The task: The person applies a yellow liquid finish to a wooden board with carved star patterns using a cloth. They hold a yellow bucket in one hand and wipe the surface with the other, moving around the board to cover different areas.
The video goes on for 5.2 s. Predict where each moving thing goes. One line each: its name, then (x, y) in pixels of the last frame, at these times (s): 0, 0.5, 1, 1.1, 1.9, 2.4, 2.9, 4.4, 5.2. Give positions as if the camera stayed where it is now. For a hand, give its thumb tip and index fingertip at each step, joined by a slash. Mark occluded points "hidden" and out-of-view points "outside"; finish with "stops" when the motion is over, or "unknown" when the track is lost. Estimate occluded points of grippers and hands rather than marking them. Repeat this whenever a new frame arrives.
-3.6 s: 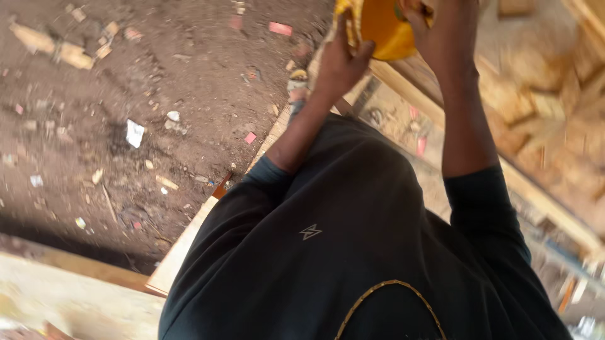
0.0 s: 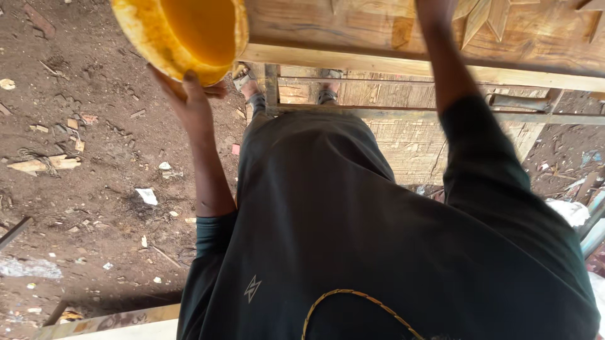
yellow stained plastic bucket: (184, 28) (180, 38) (174, 35) (174, 29) (178, 40) (171, 44) (183, 62) outside outside
left hand: (186, 73)/(145, 63) (178, 72)/(142, 67) (179, 72)/(140, 66) (177, 72)/(140, 63) (178, 73)/(139, 61) (175, 78)/(136, 64) (183, 77)/(143, 64) (171, 59)/(131, 50) (174, 60)/(133, 51)
right hand: outside (414, 19)/(410, 18) unknown

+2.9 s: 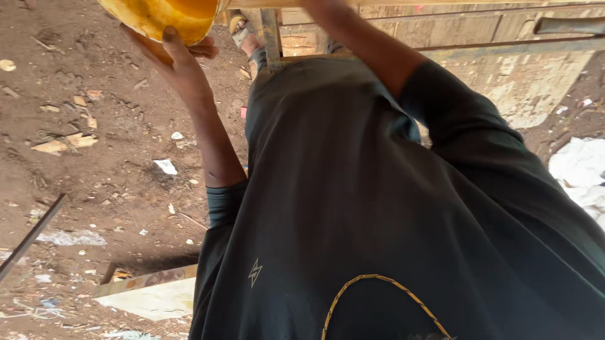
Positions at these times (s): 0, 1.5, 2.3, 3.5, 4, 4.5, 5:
yellow stained plastic bucket: (165, 14) outside outside stops
left hand: (168, 33)/(122, 21) (149, 11)/(105, 5) (152, 12)/(107, 5) (152, 10)/(114, 14) (153, 13)/(112, 11) (152, 9)/(110, 9) (154, 10)/(114, 14)

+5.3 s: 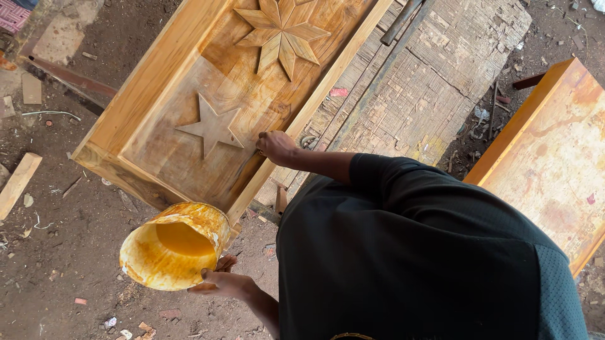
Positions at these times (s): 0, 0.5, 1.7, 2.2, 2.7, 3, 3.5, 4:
small finish-soaked cloth: (260, 144) (262, 143) (262, 145) (262, 145) (265, 144) (263, 145) (262, 143) (280, 110)
right hand: (259, 146)/(264, 150) (260, 147)/(264, 149) (261, 143)/(264, 147) (261, 142)/(265, 148) (261, 145)/(266, 146) (261, 146)/(266, 146) (262, 138)/(264, 142) (281, 103)/(283, 112)

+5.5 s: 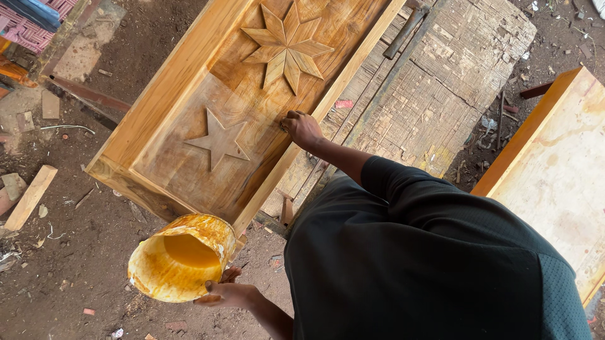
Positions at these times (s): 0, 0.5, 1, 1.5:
small finish-soaked cloth: (285, 125) (284, 123) (285, 124) (280, 141)
left hand: (202, 284)/(199, 300) (204, 284)/(196, 301) (204, 284)/(197, 301) (222, 268)/(207, 294)
right hand: (289, 119)/(283, 122) (284, 123)/(283, 126) (287, 120)/(286, 121) (278, 143)/(278, 141)

